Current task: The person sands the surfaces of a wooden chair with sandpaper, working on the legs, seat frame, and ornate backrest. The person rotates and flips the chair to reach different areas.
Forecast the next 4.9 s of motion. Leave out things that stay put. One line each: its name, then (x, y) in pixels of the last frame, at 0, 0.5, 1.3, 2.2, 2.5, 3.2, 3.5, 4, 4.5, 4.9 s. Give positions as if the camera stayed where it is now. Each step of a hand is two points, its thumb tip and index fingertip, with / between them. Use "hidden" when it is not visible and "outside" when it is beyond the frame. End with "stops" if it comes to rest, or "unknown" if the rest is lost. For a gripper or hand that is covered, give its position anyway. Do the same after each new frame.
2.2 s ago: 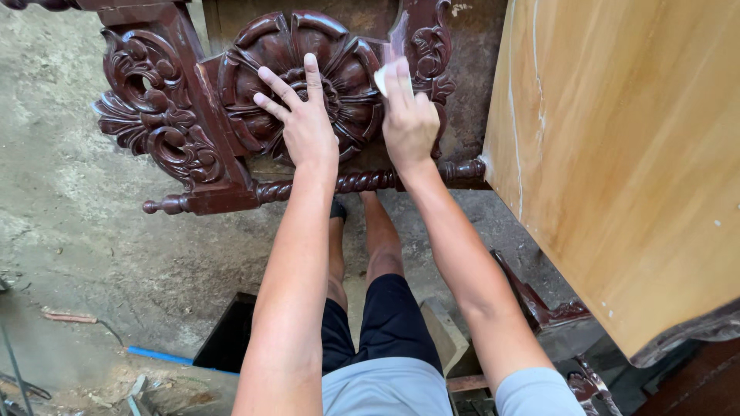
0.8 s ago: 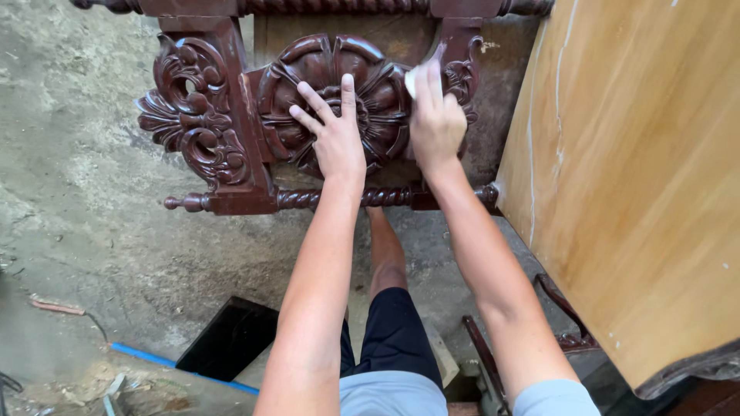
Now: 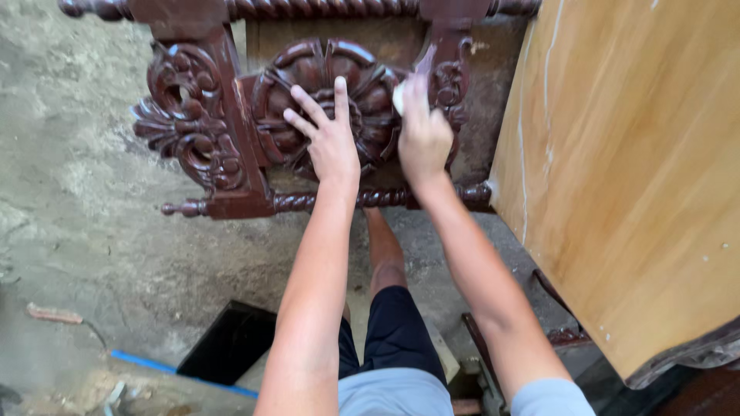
folded piece of sandpaper: (401, 97) (397, 127) (403, 214) (437, 310) (443, 316) (439, 295) (380, 283) (273, 240) (262, 133) (254, 128)
left hand: (322, 135)/(335, 77) (321, 135)/(334, 76) (349, 146)/(339, 68) (404, 161)/(425, 133) (412, 138)/(426, 107) (396, 163)/(410, 130) (351, 263)/(356, 245) (262, 236)/(268, 225) (255, 187)/(235, 92) (258, 166)/(225, 69)
right hand: (417, 115)/(412, 85) (413, 131)/(407, 104) (411, 232)/(407, 208) (434, 313)/(438, 301) (438, 316)/(445, 304) (435, 296)/(438, 285) (376, 288)/(379, 275) (267, 249)/(271, 239) (269, 148)/(267, 121) (268, 140)/(259, 107)

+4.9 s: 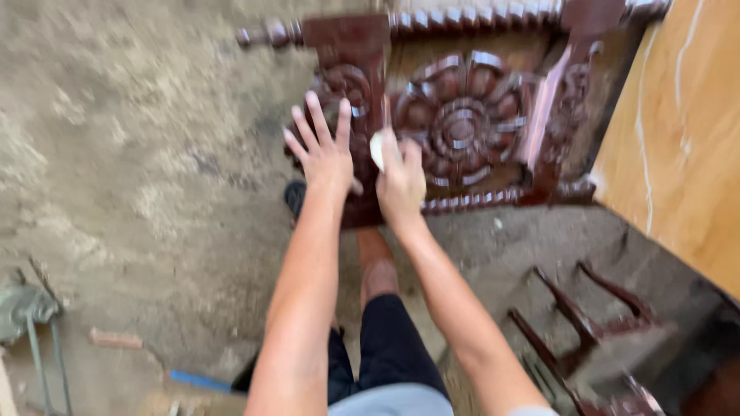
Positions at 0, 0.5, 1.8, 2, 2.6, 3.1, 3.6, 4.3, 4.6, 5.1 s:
folded piece of sandpaper: (379, 149) (378, 114) (376, 160) (379, 134) (379, 142) (389, 140) (389, 106) (372, 109) (368, 101) (371, 145)
left hand: (360, 181)/(342, 95) (363, 193)/(345, 113) (356, 177)/(348, 100) (359, 187)/(347, 108) (364, 196)/(347, 111) (365, 184)/(344, 96) (363, 189)/(345, 103) (360, 179)/(348, 103) (359, 184)/(341, 102) (355, 174)/(341, 99)
right hand: (390, 159)/(388, 130) (389, 127)/(386, 99) (386, 160)/(384, 136) (387, 155)/(390, 129) (387, 153)/(386, 131) (386, 143)/(388, 126) (389, 132)/(392, 108) (387, 132)/(386, 101) (383, 128)/(378, 100) (382, 147)/(379, 121)

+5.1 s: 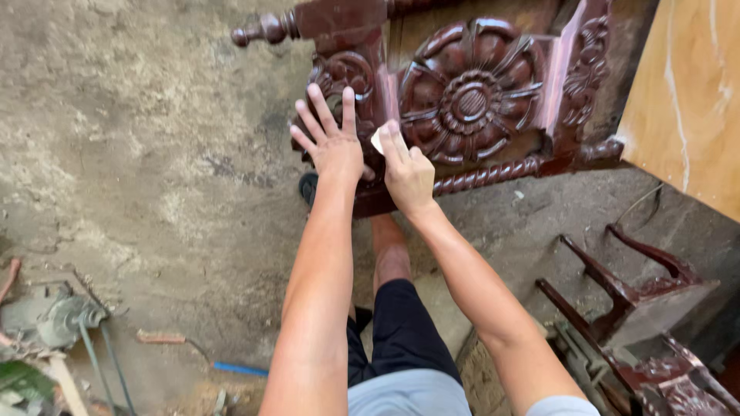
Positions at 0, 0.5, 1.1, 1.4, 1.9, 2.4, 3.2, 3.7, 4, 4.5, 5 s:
folded piece of sandpaper: (379, 140) (371, 100) (390, 183) (386, 179) (373, 123) (379, 143) (380, 154) (369, 105) (373, 134) (370, 121) (371, 157)
left hand: (366, 168)/(345, 92) (374, 192)/(347, 107) (375, 182)/(346, 96) (370, 172)/(346, 91) (369, 175)/(346, 94) (363, 160)/(347, 87) (371, 180)/(342, 97) (370, 183)/(346, 101) (367, 176)/(348, 94) (366, 185)/(343, 102) (341, 150)/(342, 93)
right hand: (392, 139)/(386, 114) (387, 117)/(380, 86) (401, 184)/(393, 159) (399, 177)/(389, 154) (388, 135)/(380, 110) (394, 158)/(387, 131) (391, 148)/(381, 124) (386, 122)/(378, 93) (386, 140)/(379, 115) (388, 136)/(377, 111) (382, 157)/(373, 137)

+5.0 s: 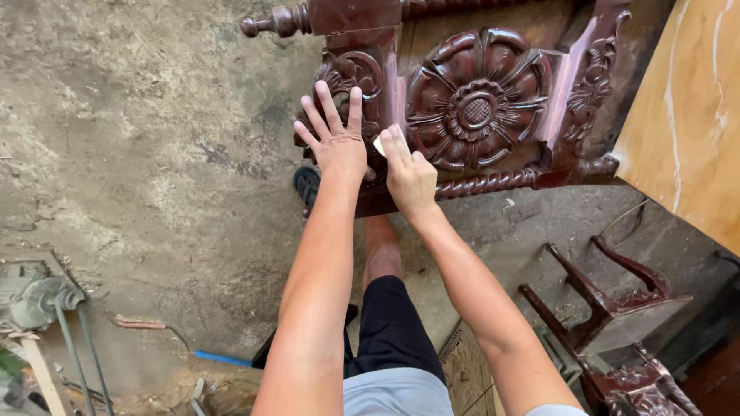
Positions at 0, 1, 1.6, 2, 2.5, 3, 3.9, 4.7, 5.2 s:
folded piece of sandpaper: (380, 144) (428, 130) (383, 155) (382, 171) (391, 134) (381, 115) (376, 157) (380, 165) (371, 157)
left hand: (348, 137)/(354, 77) (375, 173)/(354, 82) (371, 171)/(350, 85) (369, 167)/(350, 80) (367, 179)/(349, 91) (365, 170)/(349, 87) (357, 165)/(345, 84) (360, 178)/(340, 85) (351, 176)/(323, 88)
right hand: (391, 145)/(385, 123) (418, 134)/(432, 105) (395, 174)/(391, 150) (396, 171)/(389, 148) (404, 157)/(402, 130) (395, 133)/(391, 105) (393, 169)/(384, 141) (384, 180)/(387, 154) (374, 166)/(381, 140)

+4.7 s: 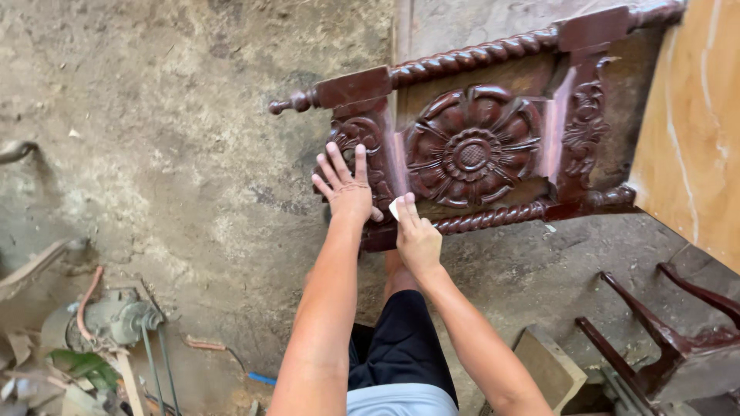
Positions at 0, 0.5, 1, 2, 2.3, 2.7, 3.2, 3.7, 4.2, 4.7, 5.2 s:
folded piece of sandpaper: (397, 208) (387, 202) (357, 106) (346, 255) (365, 262) (372, 268) (375, 205) (354, 128) (339, 132) (353, 119) (337, 130)
left hand: (382, 220)/(358, 146) (374, 219)/(344, 150) (283, 126)/(277, 98) (318, 142)/(358, 124) (326, 131)/(362, 114) (324, 108)/(349, 88) (306, 134)/(337, 95) (274, 145)/(311, 106) (269, 142)/(305, 103) (262, 140)/(305, 104) (260, 130)/(310, 104)
right hand: (402, 220)/(401, 198) (391, 209)/(394, 188) (357, 118)/(373, 96) (345, 257)/(350, 243) (361, 265)/(371, 251) (371, 267)/(374, 259) (367, 212)/(379, 201) (342, 128)/(370, 126) (325, 138)/(356, 129) (337, 128)/(367, 121) (325, 134)/(352, 129)

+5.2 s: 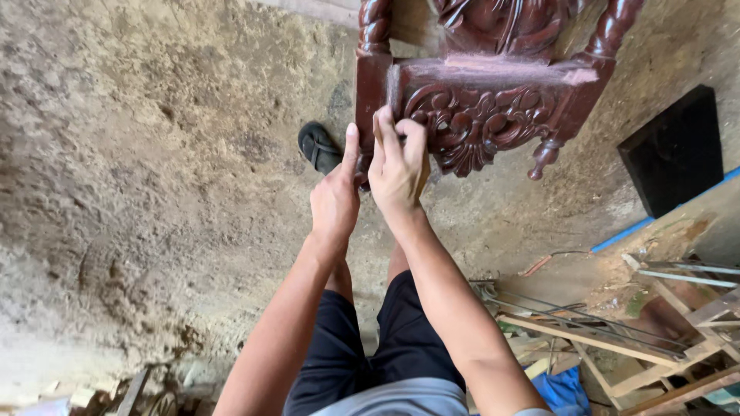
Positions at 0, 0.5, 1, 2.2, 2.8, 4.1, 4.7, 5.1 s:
folded piece of sandpaper: (378, 122) (377, 129) (379, 122) (378, 153) (372, 122) (395, 124) (398, 123) (387, 122)
left hand: (351, 178)/(347, 125) (346, 178)/(344, 126) (355, 173)/(343, 123) (354, 166)/(341, 117) (346, 168)/(335, 117) (363, 115)/(335, 52) (364, 110)/(338, 52) (373, 136)/(342, 65)
right hand: (377, 134)/(384, 109) (377, 141)/(379, 116) (379, 127)/(388, 100) (378, 159)/(381, 132) (373, 131)/(376, 108) (397, 133)/(398, 113) (400, 132)/(398, 113) (387, 130)/(391, 110)

